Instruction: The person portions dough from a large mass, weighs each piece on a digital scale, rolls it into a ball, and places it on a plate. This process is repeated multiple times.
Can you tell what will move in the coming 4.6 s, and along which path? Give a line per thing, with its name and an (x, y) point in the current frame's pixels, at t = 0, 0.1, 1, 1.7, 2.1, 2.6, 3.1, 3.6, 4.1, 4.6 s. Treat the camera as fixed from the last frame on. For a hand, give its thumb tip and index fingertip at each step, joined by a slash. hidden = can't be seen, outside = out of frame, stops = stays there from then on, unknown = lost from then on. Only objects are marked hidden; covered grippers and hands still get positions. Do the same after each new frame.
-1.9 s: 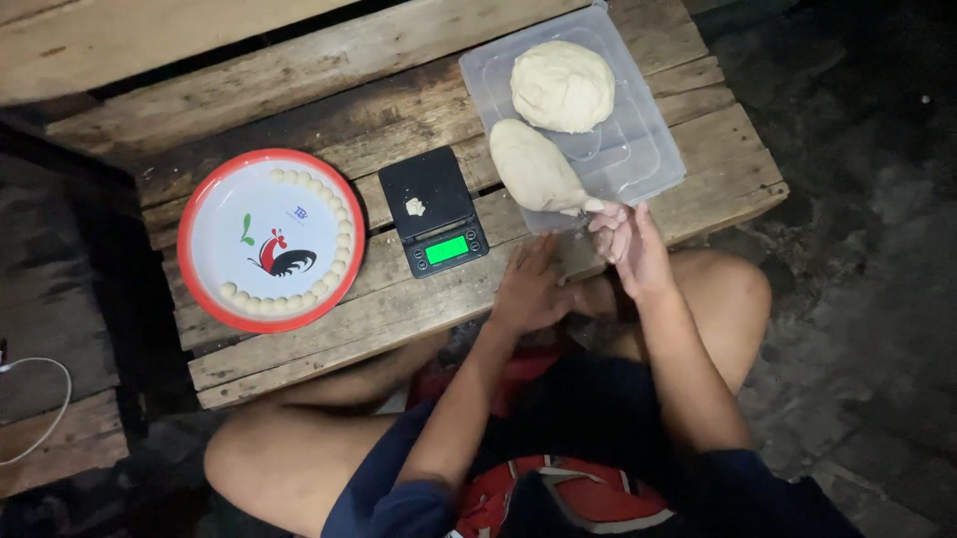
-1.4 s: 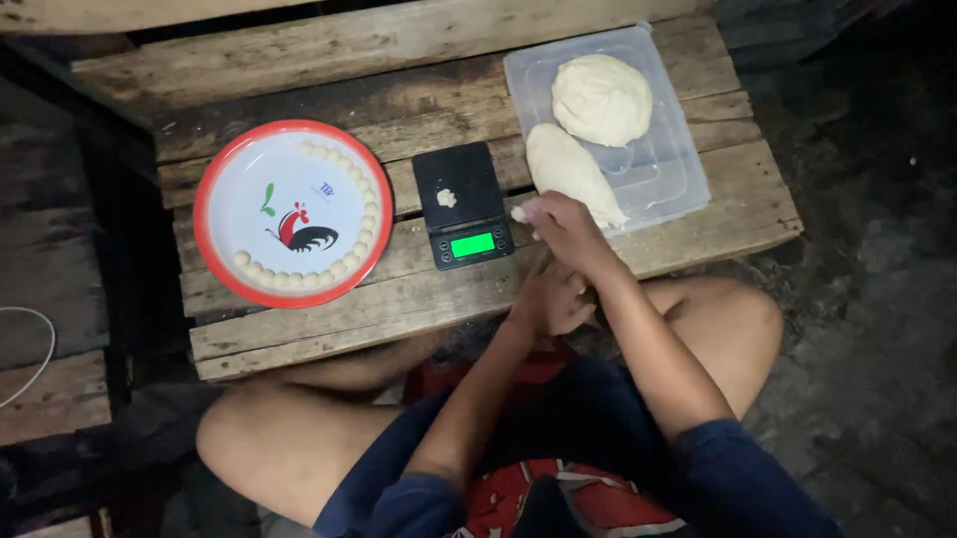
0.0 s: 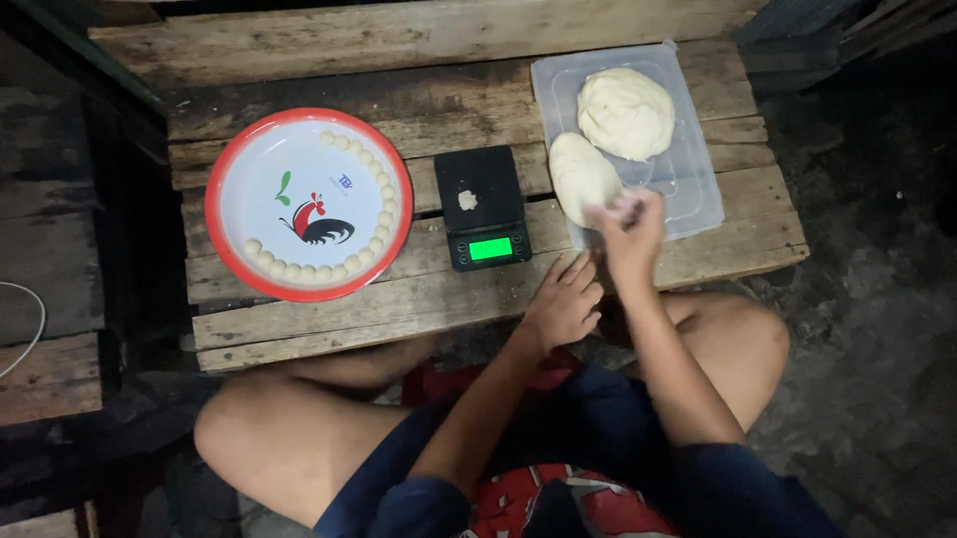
small dough ball: (467, 199) (467, 199) (467, 199) (473, 204) (534, 268) (551, 297) (524, 273) (508, 252) (556, 313) hidden
left hand: (602, 318)/(599, 291) (601, 319)/(599, 292) (465, 212)/(455, 191) (481, 216)/(472, 196) (534, 269)/(531, 260) (540, 302)/(548, 286) (534, 282)/(533, 280) (519, 256)/(512, 249) (565, 325)/(545, 279) (483, 284)/(494, 270)
right hand: (593, 209)/(624, 199) (620, 231)/(643, 237) (627, 260)/(636, 250) (615, 263)/(615, 254) (561, 287)/(576, 254) (560, 296)/(562, 290) (600, 288)/(590, 288) (640, 215)/(663, 215) (548, 290)/(540, 273) (503, 391)/(517, 317)

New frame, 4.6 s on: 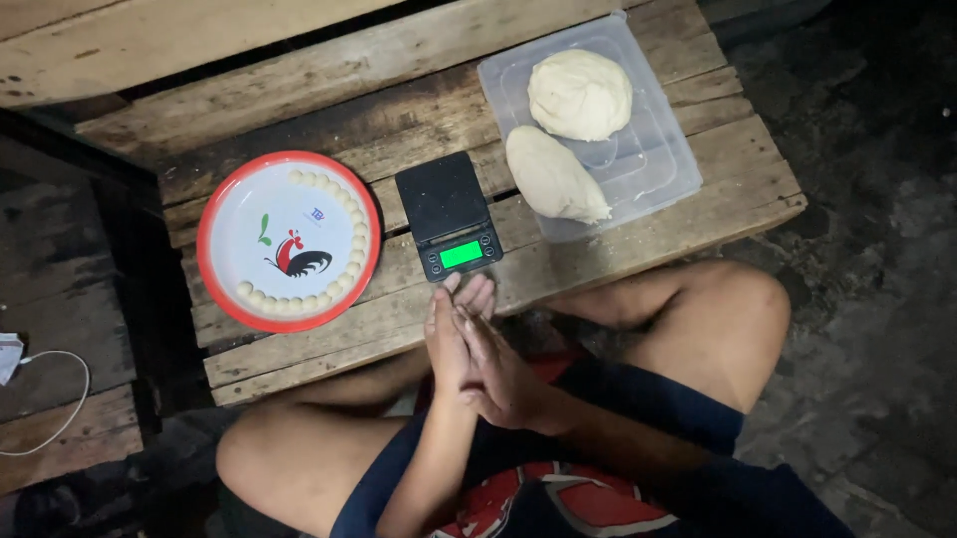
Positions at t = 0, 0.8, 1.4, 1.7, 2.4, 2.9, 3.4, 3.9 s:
small dough ball: hidden hidden (426, 216) (446, 186) stops
left hand: (442, 289)/(456, 272) (516, 346)/(532, 313) (444, 207)/(438, 206) (444, 207)/(444, 181) (466, 316)/(471, 311) (463, 321)/(468, 316) (475, 323)/(487, 322) (500, 327)/(503, 320)
right hand: (458, 393)/(462, 319) (498, 423)/(499, 341) (565, 297)/(586, 245) (550, 285)/(571, 245) (493, 308)/(491, 305) (515, 298)/(508, 315) (508, 318)/(505, 330) (491, 326)/(480, 348)

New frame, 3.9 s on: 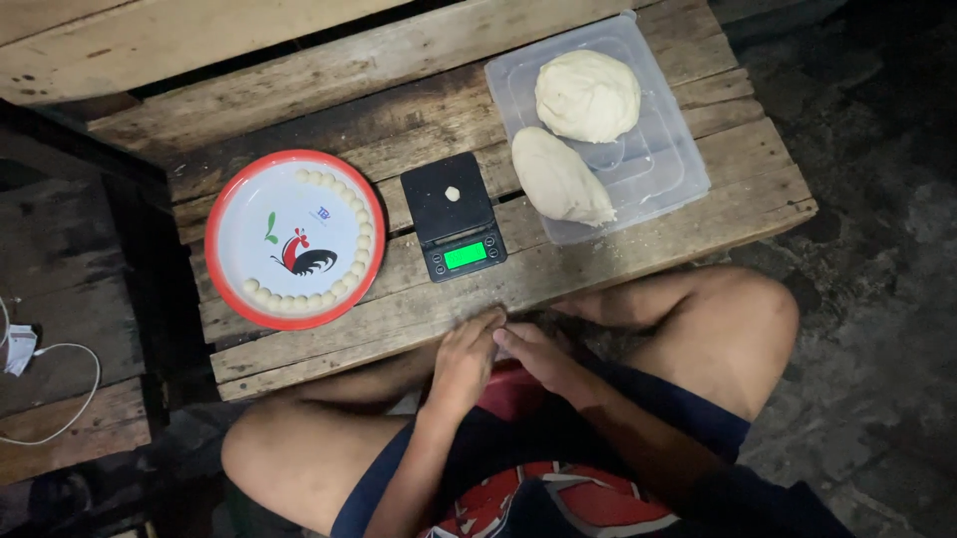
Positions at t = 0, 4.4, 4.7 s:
left hand: (502, 331)/(505, 324) (497, 360)/(499, 342) (485, 378)/(496, 332)
right hand: (494, 329)/(482, 351) (474, 414)/(488, 336) (490, 430)/(495, 346)

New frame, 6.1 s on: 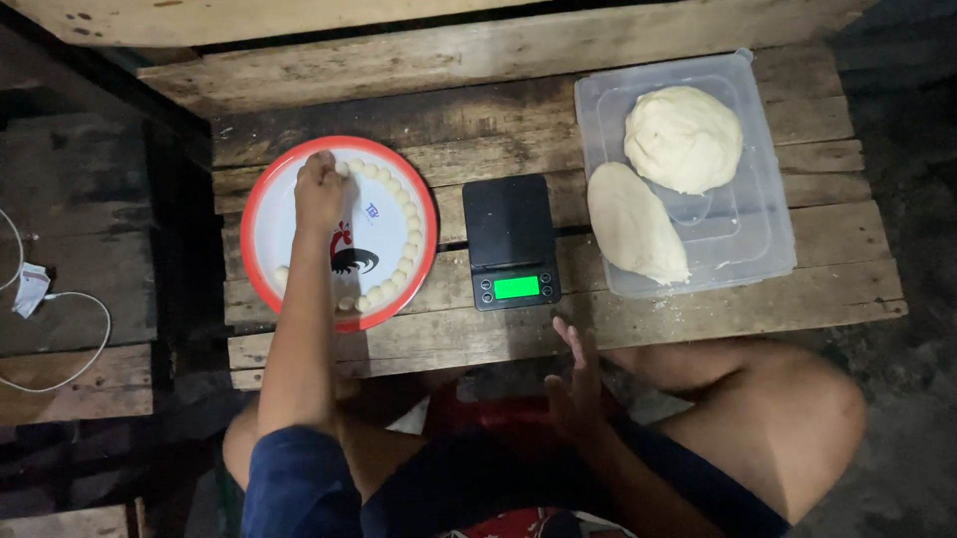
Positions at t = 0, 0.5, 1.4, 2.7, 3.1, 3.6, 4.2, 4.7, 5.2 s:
small dough piece: hidden hidden hidden hidden hidden hidden hidden (768, 317) (608, 311)
left hand: (328, 172)/(334, 163) (331, 173)/(328, 156) (558, 422)/(568, 425) (646, 332)/(641, 323) (645, 298)/(646, 301) (647, 300)/(646, 305) (648, 296)/(647, 301) (647, 298)/(645, 302) (594, 309)/(618, 312)
right hand: (549, 380)/(570, 336) (534, 372)/(552, 330) (610, 393)/(615, 413) (682, 288)/(697, 266) (696, 286)/(698, 287) (691, 278)/(695, 275) (689, 278)/(689, 277) (777, 328)/(787, 303) (698, 380)/(678, 292)

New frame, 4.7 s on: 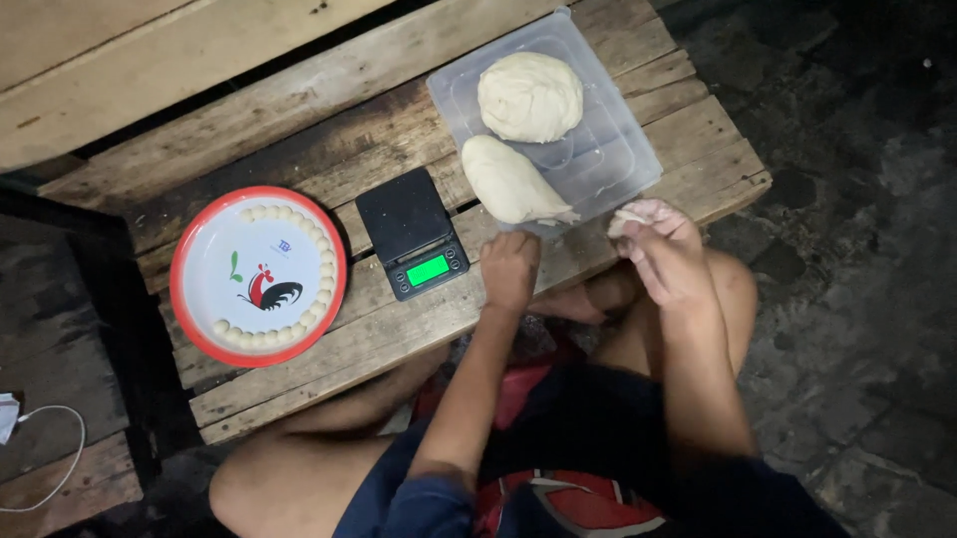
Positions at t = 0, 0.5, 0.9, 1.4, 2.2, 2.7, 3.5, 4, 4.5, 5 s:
small dough piece: (621, 223) (500, 266) (461, 274) (386, 218) (399, 224) stops
left hand: (534, 245)/(534, 249) (481, 267)/(503, 263) (456, 272)/(452, 271) (405, 220)/(393, 220) (412, 259)/(404, 266) (404, 368)/(411, 366) (401, 359)/(402, 348) (397, 353)/(399, 339) (397, 351)/(398, 337) (389, 350)/(395, 339)
right hand: (622, 228)/(624, 205) (560, 291)/(539, 227) (503, 295)/(554, 227) (516, 275)/(547, 220) (544, 244)/(557, 216) (558, 219)/(566, 198) (512, 239)/(501, 236) (405, 215)/(409, 220) (436, 201)/(434, 193) (556, 224)/(556, 216)

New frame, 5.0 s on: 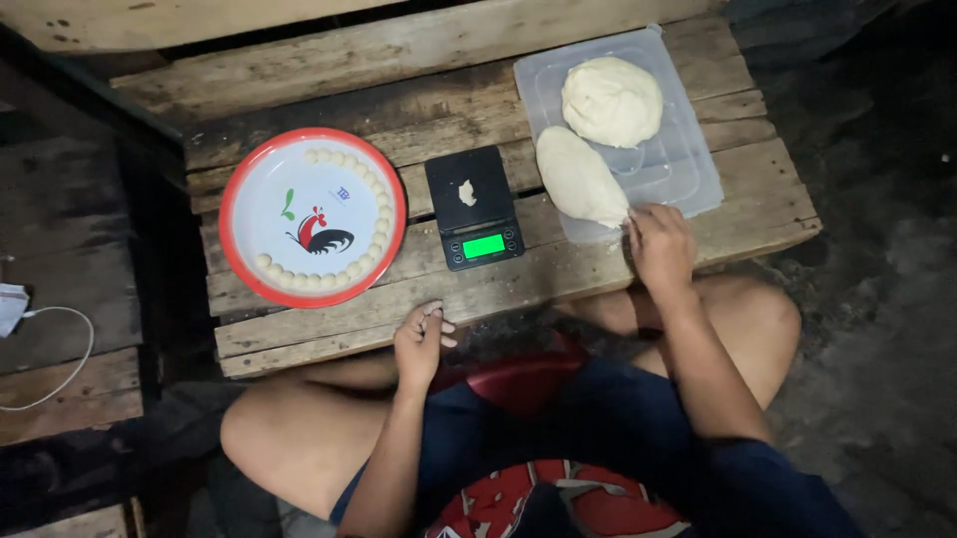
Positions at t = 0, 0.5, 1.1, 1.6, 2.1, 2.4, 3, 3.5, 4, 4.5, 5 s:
tiny pinch of dough: hidden hidden hidden hidden hidden hidden hidden hidden (650, 197) (525, 207) (471, 183)
right hand: (626, 220)/(629, 212) (629, 220)/(637, 217) (619, 215)/(627, 210) (607, 222)/(600, 214) (470, 182)/(474, 191) (485, 165)/(482, 162) (620, 246)/(630, 230) (623, 220)/(630, 215) (669, 211)/(651, 202) (536, 203)/(525, 204) (467, 184)/(478, 186)

